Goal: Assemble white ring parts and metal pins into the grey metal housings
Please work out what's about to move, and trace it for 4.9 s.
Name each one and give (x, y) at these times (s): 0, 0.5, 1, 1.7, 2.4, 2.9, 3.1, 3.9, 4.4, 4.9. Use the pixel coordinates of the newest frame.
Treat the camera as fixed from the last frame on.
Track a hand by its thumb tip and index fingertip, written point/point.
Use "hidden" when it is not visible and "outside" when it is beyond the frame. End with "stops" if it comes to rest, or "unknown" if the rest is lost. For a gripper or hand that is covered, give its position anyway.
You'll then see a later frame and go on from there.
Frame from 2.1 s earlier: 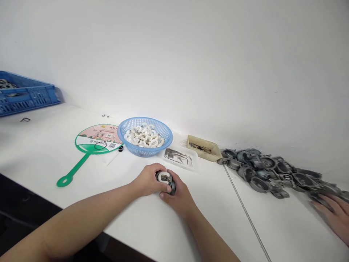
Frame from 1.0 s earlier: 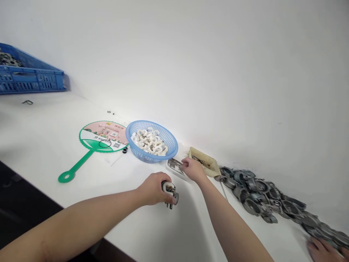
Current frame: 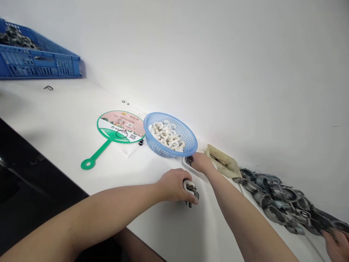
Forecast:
thin metal pin: hidden hidden hidden (208, 160) (198, 195) (199, 198) (198, 197) (196, 197) stops

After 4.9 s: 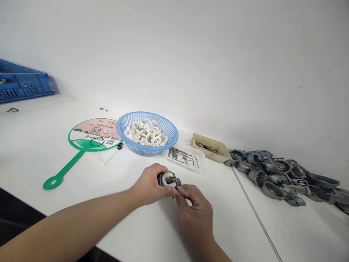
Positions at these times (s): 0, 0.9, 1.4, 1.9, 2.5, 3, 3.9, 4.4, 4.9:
right hand: (177, 190)/(176, 193) (178, 191)/(176, 191) (176, 193)/(176, 192) (177, 194)/(176, 191) (176, 194)/(176, 192) (176, 194)/(176, 189) (177, 191)/(179, 183) (176, 188)/(179, 181) (176, 187)/(180, 179)

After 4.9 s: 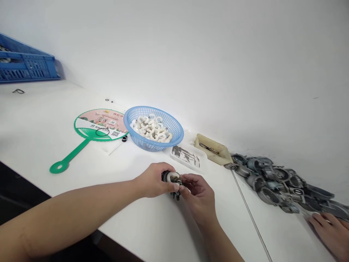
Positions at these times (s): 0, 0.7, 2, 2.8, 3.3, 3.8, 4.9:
grey metal housing with white ring insert: (172, 181) (174, 182) (195, 199) (293, 249) outside outside hidden
left hand: (179, 188)/(176, 176) (177, 189)/(176, 171) (167, 168)/(165, 165) (168, 170)/(166, 169) (169, 170)/(166, 170) (170, 167)/(167, 166) (174, 167)/(172, 164)
right hand: (180, 184)/(184, 177) (173, 195)/(179, 169) (181, 202)/(196, 173) unknown

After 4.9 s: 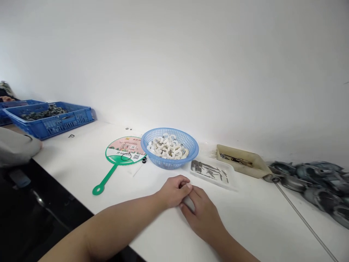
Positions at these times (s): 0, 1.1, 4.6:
left hand: (192, 186)/(191, 183) (177, 162)/(182, 162) (195, 187)/(194, 185)
right hand: (186, 202)/(182, 190) (189, 206)/(183, 196) (191, 185)/(190, 192)

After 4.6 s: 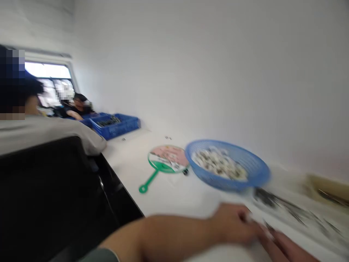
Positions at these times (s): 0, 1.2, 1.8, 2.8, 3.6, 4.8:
white plastic ring part: (258, 226) (249, 227) (250, 228) (250, 227) (247, 225) (250, 230)
left hand: (259, 225)/(256, 222) (242, 233)/(246, 226) (244, 233)/(246, 226) (247, 236)/(250, 228) (247, 236)/(248, 229) (244, 236)/(249, 230)
right hand: (252, 220)/(251, 230) (254, 236)/(266, 255) (254, 235)/(264, 253) (254, 236)/(259, 249) (249, 231)/(253, 244) (254, 238)/(261, 253)

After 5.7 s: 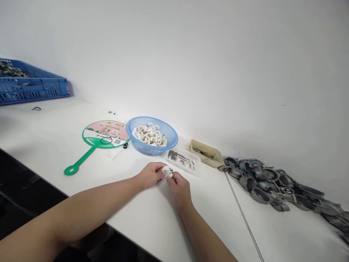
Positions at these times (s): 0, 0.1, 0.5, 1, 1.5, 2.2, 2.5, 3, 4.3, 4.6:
left hand: (170, 173)/(170, 172) (170, 174)/(170, 173) (168, 179)/(168, 174) (163, 179)/(169, 177) (164, 180)/(163, 177) (167, 184)/(165, 182) (166, 183)/(166, 182) (164, 174)/(168, 167) (163, 173)/(166, 173) (164, 175)/(168, 168)
right hand: (168, 176)/(169, 182) (169, 175)/(169, 180) (170, 174)/(169, 169) (169, 176)/(168, 167) (169, 176)/(167, 171) (166, 177)/(164, 178) (166, 177)/(166, 180) (166, 175)/(167, 180) (165, 176)/(163, 179) (165, 176)/(164, 179)

